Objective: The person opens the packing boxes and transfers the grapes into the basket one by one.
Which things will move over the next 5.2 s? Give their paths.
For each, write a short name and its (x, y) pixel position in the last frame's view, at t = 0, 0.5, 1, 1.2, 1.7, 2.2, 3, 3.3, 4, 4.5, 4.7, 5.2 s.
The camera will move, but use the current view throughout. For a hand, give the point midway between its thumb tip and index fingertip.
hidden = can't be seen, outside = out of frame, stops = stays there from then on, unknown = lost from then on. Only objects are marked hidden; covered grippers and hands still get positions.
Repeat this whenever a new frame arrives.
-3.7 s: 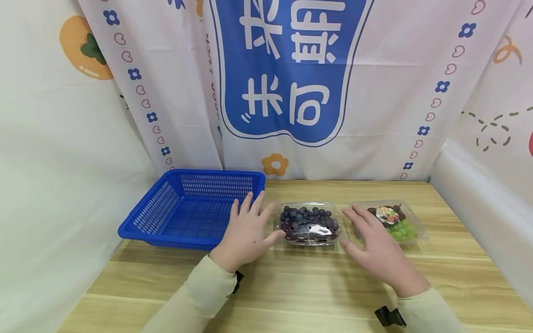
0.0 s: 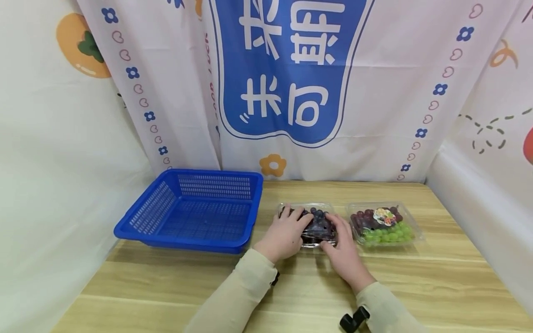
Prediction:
left hand: (300, 226) (300, 225) (300, 225) (300, 225) (299, 224) (298, 223) (293, 211) (293, 201) (296, 207) (309, 218) (311, 221) (309, 227)
right hand: (317, 228) (319, 225) (321, 225) (322, 224) stops

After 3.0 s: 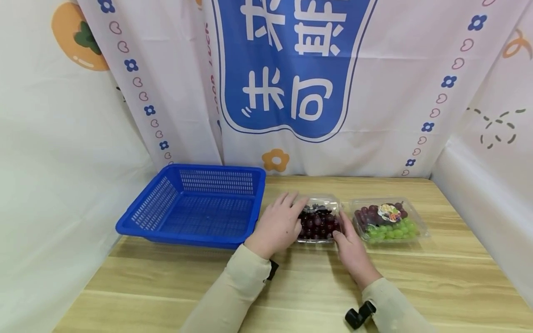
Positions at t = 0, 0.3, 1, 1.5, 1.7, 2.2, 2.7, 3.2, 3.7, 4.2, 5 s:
bunch of dark red grapes: (315, 228) (315, 228) (315, 228) (315, 228) (315, 228) (322, 228) (317, 227) (316, 226) (311, 218) (314, 196) (245, 159)
left hand: (297, 207) (296, 198) (300, 203) (312, 215) (315, 218) (312, 223) (313, 229) (312, 224) (311, 210) (307, 183) (238, 133)

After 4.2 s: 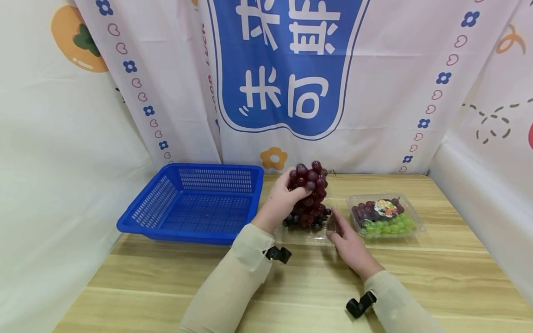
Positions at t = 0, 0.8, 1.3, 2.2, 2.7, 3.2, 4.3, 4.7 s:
bunch of dark red grapes: (308, 191) (242, 157) (241, 193) (241, 207) stops
left hand: (303, 180) (235, 132) (235, 182) (245, 171) (277, 174) (303, 195) (311, 216) (310, 214)

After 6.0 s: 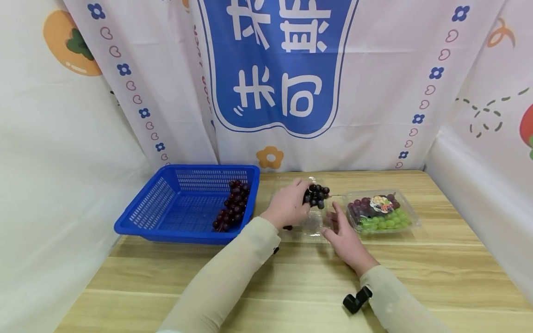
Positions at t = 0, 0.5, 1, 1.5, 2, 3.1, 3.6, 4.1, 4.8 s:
bunch of black grapes: (306, 201) (288, 168) (245, 156) (215, 179) (214, 206) stops
left hand: (304, 192) (285, 157) (243, 145) (212, 173) (214, 191) (230, 176) (292, 165) (360, 196) (376, 214)
right hand: (320, 214) (319, 214) (318, 214) (318, 215) (318, 215) (319, 210) (355, 190) (386, 210) (387, 213)

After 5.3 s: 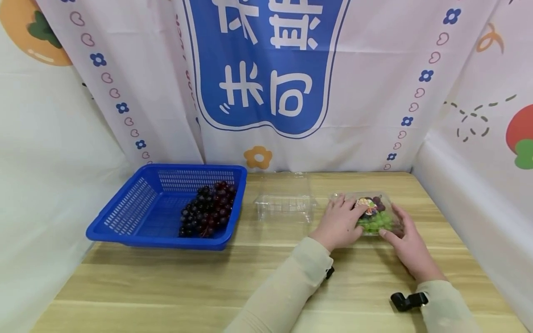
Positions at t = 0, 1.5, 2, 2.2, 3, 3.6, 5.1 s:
bunch of green grapes: (372, 223) (372, 223) (372, 223) (372, 223) (373, 226) (371, 226) (345, 180)
left hand: (358, 216) (356, 194) (349, 185) (351, 188) (361, 218) (363, 227) (331, 168)
right hand: (380, 215) (394, 211) (389, 211) stops

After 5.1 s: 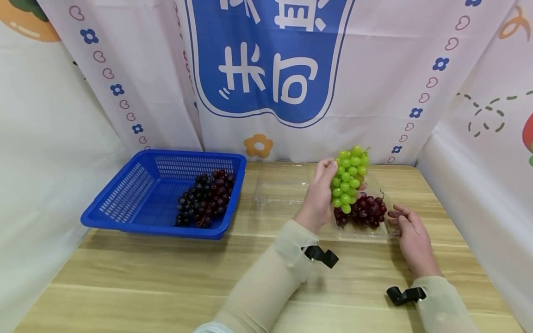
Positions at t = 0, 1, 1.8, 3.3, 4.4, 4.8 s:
bunch of green grapes: (349, 177) (182, 146) (173, 203) stops
left hand: (334, 161) (187, 139) (177, 179) (305, 175) (353, 206) (354, 206)

